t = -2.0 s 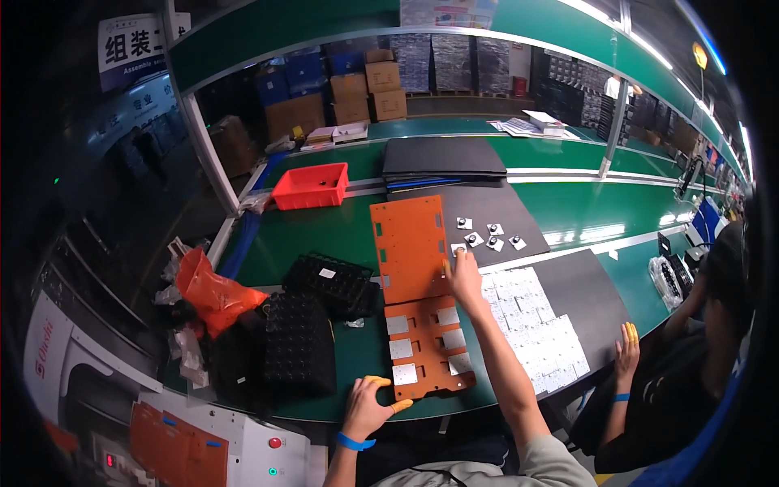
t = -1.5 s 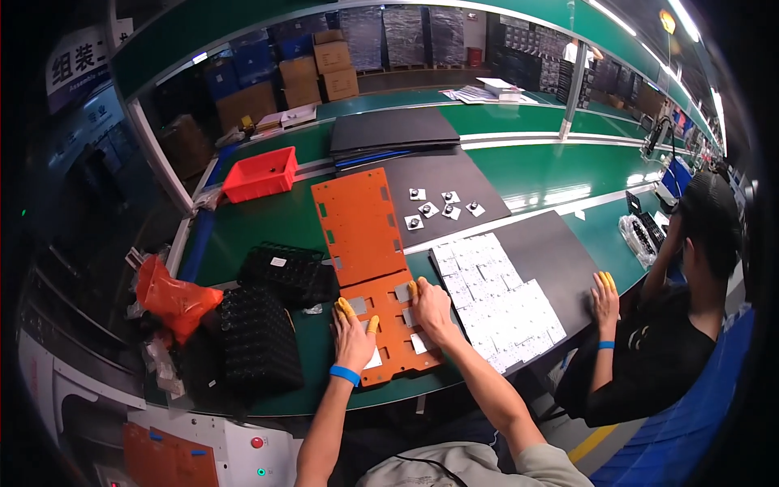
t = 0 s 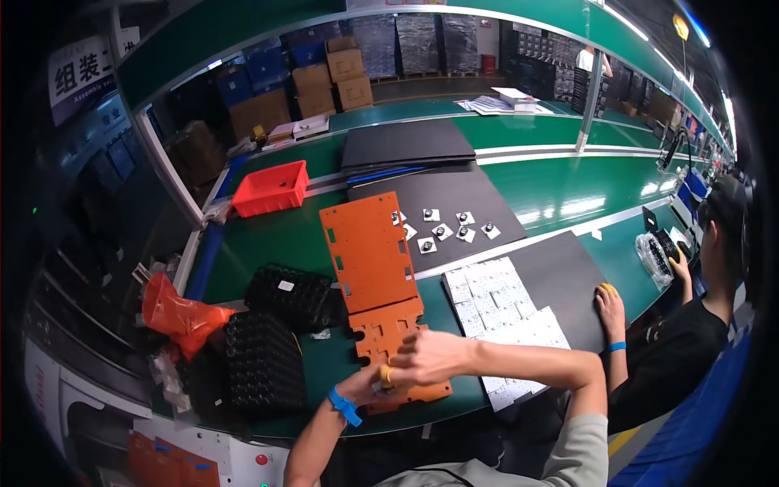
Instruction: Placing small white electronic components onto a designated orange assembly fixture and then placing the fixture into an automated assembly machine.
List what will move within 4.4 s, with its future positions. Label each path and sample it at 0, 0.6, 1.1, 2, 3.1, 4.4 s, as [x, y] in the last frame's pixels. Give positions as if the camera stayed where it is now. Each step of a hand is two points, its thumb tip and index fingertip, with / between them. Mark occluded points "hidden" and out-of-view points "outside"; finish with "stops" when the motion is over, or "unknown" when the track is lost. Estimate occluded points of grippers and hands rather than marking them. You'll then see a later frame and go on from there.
white square board with black knob: [377, 387] [377, 387] [377, 387] [382, 380] [429, 245] hidden
white square board with black knob: [432, 372] [432, 372] [432, 372] [459, 232] hidden hidden
bunch of white boards with black knobs: [387, 382] [448, 192] [443, 196] hidden hidden hidden
left hand: [388, 363]/[400, 359] [360, 390]/[357, 397] [365, 391]/[367, 391] [375, 374]/[384, 383] [380, 388]/[399, 399] [463, 380]/[491, 380]
right hand: [405, 377]/[397, 366] [450, 188]/[454, 189] [436, 198]/[445, 192] [453, 242]/[454, 242] [417, 255]/[425, 255] [487, 403]/[486, 396]

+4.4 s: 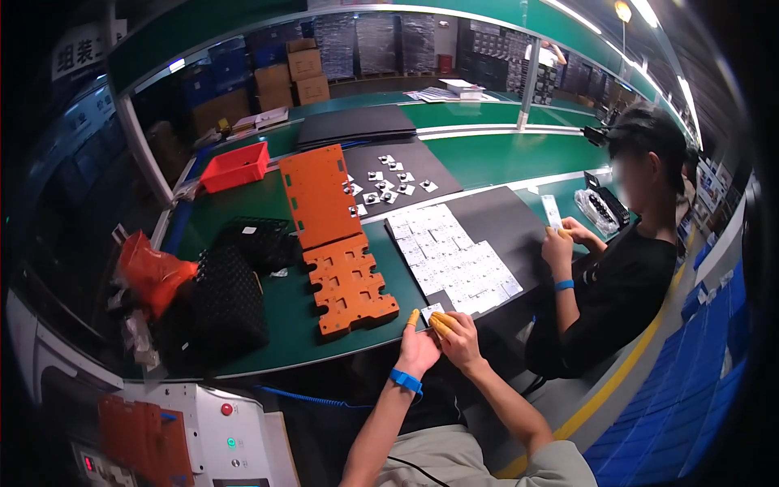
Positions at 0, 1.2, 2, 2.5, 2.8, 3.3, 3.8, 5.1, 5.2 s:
stack of small white boards: [431, 315] [453, 319] [450, 365] [438, 381] [407, 384] [389, 364] [408, 353] [397, 348] [408, 351]
left hand: [412, 309]/[440, 310] [413, 341]/[430, 341] [406, 368]/[429, 370] [403, 356]/[428, 355] [383, 353]/[404, 345] [379, 337]/[392, 342] [402, 328]/[412, 333] [388, 327]/[404, 321] [399, 328]/[419, 322]
right hand: [438, 329]/[435, 320] [452, 320]/[449, 307] [446, 359]/[444, 353] [429, 375]/[429, 368] [409, 388]/[401, 374] [421, 351]/[429, 314] [444, 332]/[444, 314] stops

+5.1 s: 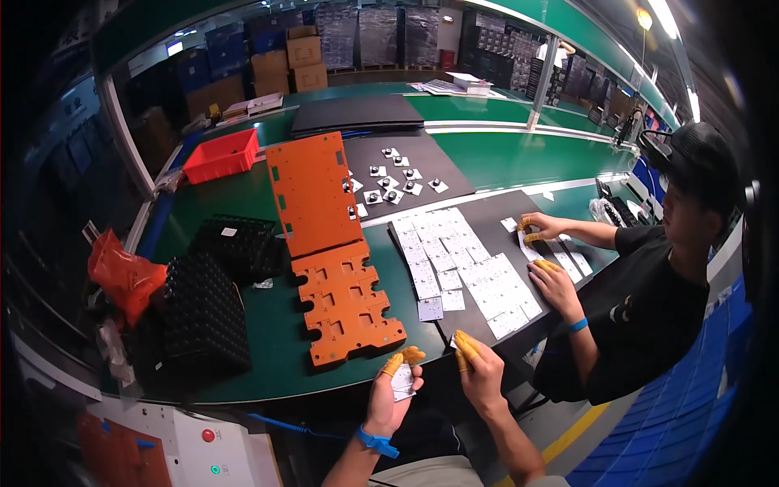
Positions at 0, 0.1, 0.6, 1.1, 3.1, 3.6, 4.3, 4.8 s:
stack of small white boards: [402, 381] [414, 383] [404, 386] [411, 370] [273, 431] [274, 419] [269, 431] [282, 422]
small white square board: hidden hidden hidden hidden hidden [265, 408] [270, 409] [287, 402]
small black round knob: hidden hidden hidden hidden hidden [170, 280] [271, 398] [293, 393]
left hand: [392, 356]/[411, 348] [404, 357]/[427, 349] [395, 361]/[406, 357] [392, 348]/[414, 343] [252, 426]/[269, 409] [252, 418]/[265, 397] [276, 424]/[256, 401] [293, 413]/[278, 390]
right hand: [456, 357]/[459, 342] [457, 357]/[460, 344] [435, 319]/[431, 309] [447, 335]/[448, 319] [196, 352]/[190, 332] [174, 296]/[184, 281] [284, 405]/[274, 390] [313, 398]/[306, 385]

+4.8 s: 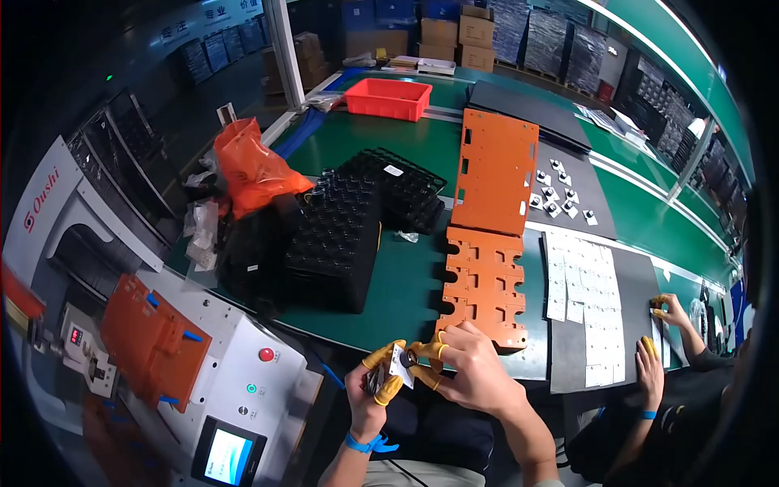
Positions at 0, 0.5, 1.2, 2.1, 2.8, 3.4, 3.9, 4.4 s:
stack of small white boards: [375, 381] [428, 392] [450, 386] [420, 385] [372, 375] [367, 374] [379, 356] [406, 364]
small white square board: [400, 365] [444, 369] [499, 340] [514, 261] stops
small white square board: hidden hidden hidden hidden hidden hidden [381, 343] [419, 350]
small black round knob: [410, 358] [450, 359] hidden hidden hidden hidden hidden hidden
small black round knob: hidden hidden hidden hidden hidden [331, 177] [382, 316] [433, 349]
left hand: [394, 377]/[387, 347] [410, 352]/[445, 353] [444, 352]/[481, 353] [421, 356]/[445, 364] [357, 354]/[384, 351] [347, 355]/[383, 353] [355, 340]/[383, 325] [407, 349]/[421, 326]
right hand: [428, 372]/[430, 356] [449, 381]/[450, 349] [506, 331]/[509, 316] [519, 260]/[528, 268] [382, 256]/[392, 248] [330, 188]/[348, 182] [382, 328]/[389, 306] [445, 360]/[441, 335]

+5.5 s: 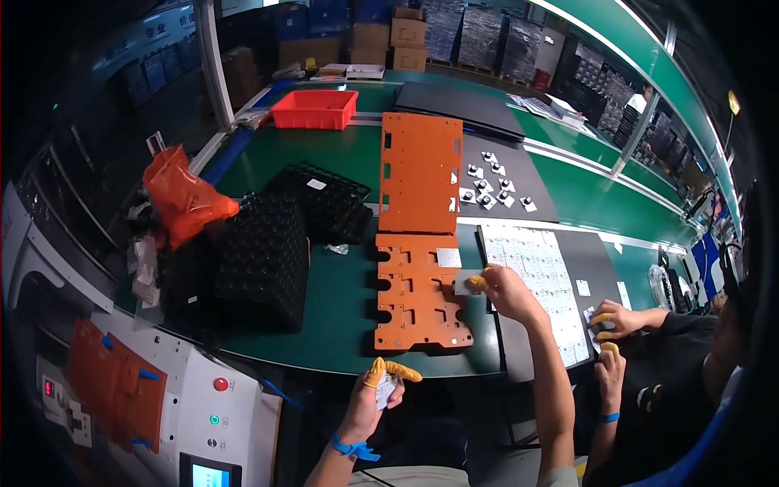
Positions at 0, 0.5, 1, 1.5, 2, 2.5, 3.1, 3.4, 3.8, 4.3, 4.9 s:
stack of small white boards: [385, 390] [374, 385] [379, 369] [337, 369] [332, 353] [345, 354] [321, 367] [374, 342] [412, 332] [375, 352] [366, 386]
small white square board: [467, 284] [449, 287] stops
small white square board: hidden hidden hidden hidden hidden [360, 325] [335, 349] [398, 334] [435, 326] [400, 347] [396, 376]
small black round knob: hidden hidden hidden hidden hidden hidden [299, 256] [417, 320] [449, 314] [412, 336] [404, 377]
left hand: [371, 361]/[403, 375] [364, 359]/[393, 377] [360, 348]/[384, 343] [322, 345]/[346, 331] [318, 326]/[345, 319] [333, 329]/[350, 318] [327, 356]/[334, 324] [405, 353]/[395, 309] [449, 339]/[429, 303] [403, 363]/[397, 321] [406, 397]/[394, 361]
right hand: [479, 275]/[480, 276] [457, 285]/[461, 291] [408, 345]/[406, 319] [362, 371]/[349, 344] [347, 334]/[342, 322] [257, 237]/[263, 223] [300, 262]/[308, 246] [423, 330]/[418, 306] [458, 319]/[454, 305] [422, 346]/[421, 324] [409, 390]/[415, 370]

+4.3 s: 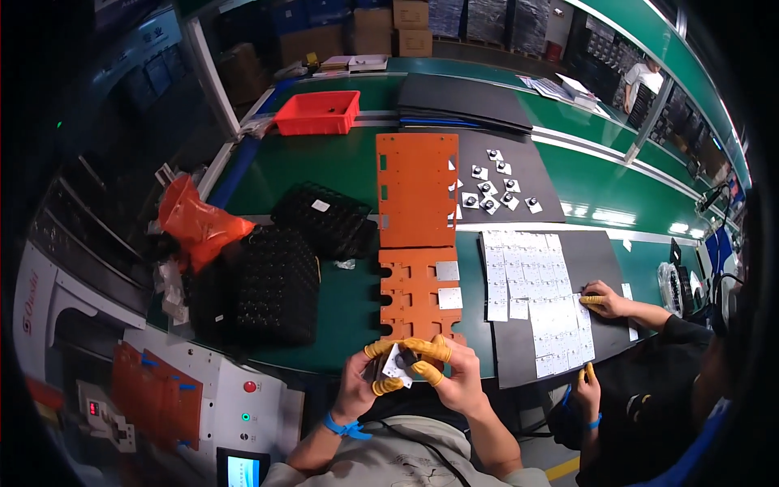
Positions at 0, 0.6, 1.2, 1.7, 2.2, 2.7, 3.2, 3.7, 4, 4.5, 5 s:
stack of small white boards: [375, 369] [369, 394] [396, 366] [357, 357] [366, 360] [336, 362] [322, 371] [311, 360] [322, 339] [341, 337] [353, 351]
small white square board: [397, 364] [392, 388] [417, 362] [454, 332] stops
small white square board: hidden hidden hidden hidden hidden [345, 344] [337, 350] [322, 335] [341, 329] [364, 322] [378, 329]
small black round knob: [405, 358] [400, 388] hidden hidden hidden hidden hidden hidden hidden hidden hidden
small black round knob: hidden hidden hidden hidden hidden hidden hidden [266, 225] [350, 313] [374, 314] [384, 321]
left hand: [396, 381]/[396, 340] [400, 405]/[393, 374] [412, 369]/[412, 347] [360, 342]/[375, 330] [361, 330]/[387, 344] [328, 339]/[349, 340] [318, 348]/[346, 344] [300, 336]/[331, 326] [326, 334]/[334, 311] [356, 326]/[362, 311] [389, 341]/[368, 308]
right hand: [411, 369]/[412, 349] [404, 399]/[408, 384] [425, 362]/[430, 351] [461, 333]/[460, 344] [383, 363]/[397, 327] [341, 361]/[333, 326] [258, 233]/[264, 216] [269, 241]/[271, 217] [352, 320]/[353, 302] [387, 323]/[381, 301] [395, 330]/[388, 308]

